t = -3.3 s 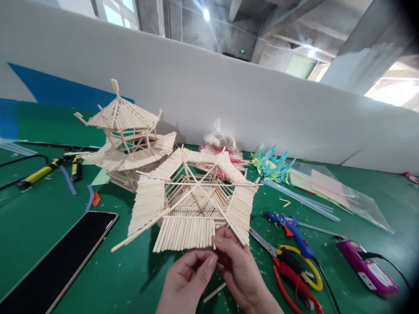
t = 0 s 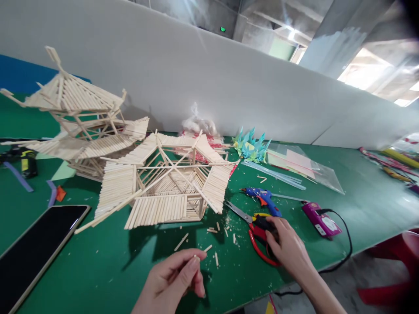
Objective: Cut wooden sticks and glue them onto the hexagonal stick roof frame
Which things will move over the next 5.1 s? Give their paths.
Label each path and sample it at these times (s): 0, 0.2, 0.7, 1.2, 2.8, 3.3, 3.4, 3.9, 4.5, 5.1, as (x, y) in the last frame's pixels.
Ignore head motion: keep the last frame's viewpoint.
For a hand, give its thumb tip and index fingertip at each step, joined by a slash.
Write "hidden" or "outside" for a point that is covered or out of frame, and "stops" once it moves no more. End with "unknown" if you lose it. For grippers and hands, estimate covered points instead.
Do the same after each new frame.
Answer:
short wooden stick: (195, 259) (193, 257) (196, 257) (186, 260) hidden hidden hidden (187, 262) (189, 267) (190, 268)
red and yellow scissors: (258, 228) (258, 227) (266, 250) (229, 277) (229, 288) stops
left hand: (198, 255)/(205, 256) (194, 252)/(202, 255) (198, 253)/(206, 263) (190, 259)/(198, 270) unknown
right hand: (270, 230)/(266, 221) (265, 224)/(263, 220) (274, 252)/(264, 239) (237, 277)/(229, 260) (229, 305)/(218, 277) (228, 297)/(224, 273) (229, 301)/(226, 273) (228, 307)/(225, 278) stops

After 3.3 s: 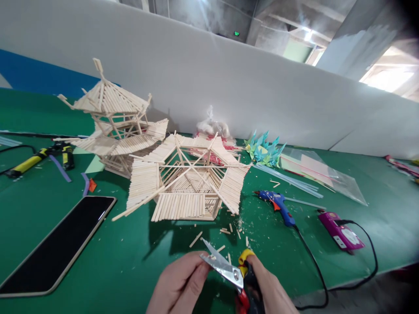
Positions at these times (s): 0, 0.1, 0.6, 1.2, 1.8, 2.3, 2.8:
short wooden stick: hidden hidden (208, 255) (211, 260) (211, 261) (216, 265) (219, 268)
right hand: (243, 296)/(238, 272) (244, 300)/(240, 273) (242, 306)/(238, 278) (242, 304)/(238, 278) (241, 305)/(236, 278) (240, 303)/(236, 273) (242, 303)/(235, 281)

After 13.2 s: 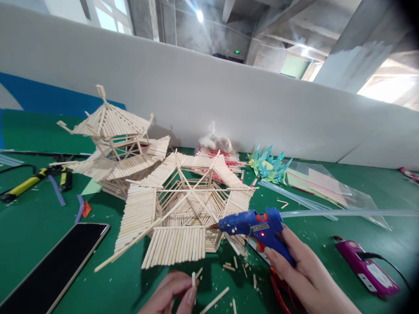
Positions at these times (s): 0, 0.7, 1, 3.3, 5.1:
short wooden stick: hidden hidden (217, 296) (207, 244) (206, 243)
blue hot glue gun: (259, 229) (290, 224) (283, 228) stops
right hand: (269, 255)/(263, 229) (299, 239)/(297, 232) (294, 248)/(291, 235) (209, 241)/(208, 251) (208, 240)/(209, 250)

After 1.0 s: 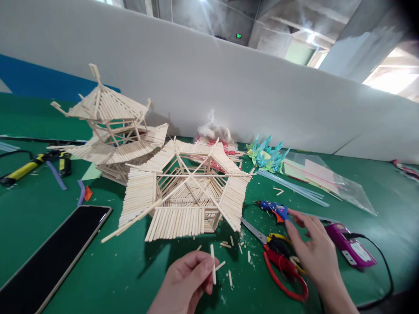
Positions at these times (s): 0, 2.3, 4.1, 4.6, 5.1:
short wooden stick: (213, 263) (204, 222) stops
right hand: (284, 226)/(283, 216) (206, 218)/(205, 228) stops

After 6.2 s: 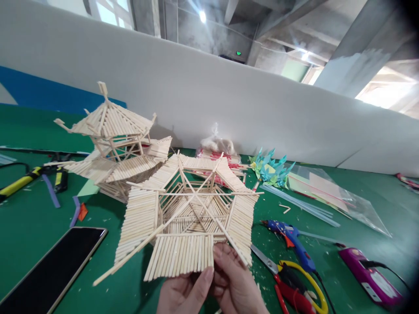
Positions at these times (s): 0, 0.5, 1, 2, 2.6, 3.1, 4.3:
left hand: (212, 265)/(213, 249) (213, 264)/(213, 249) (214, 264)/(214, 249) (198, 261)/(203, 263) (214, 262)/(207, 234) (216, 262)/(205, 233) (209, 258)/(201, 229)

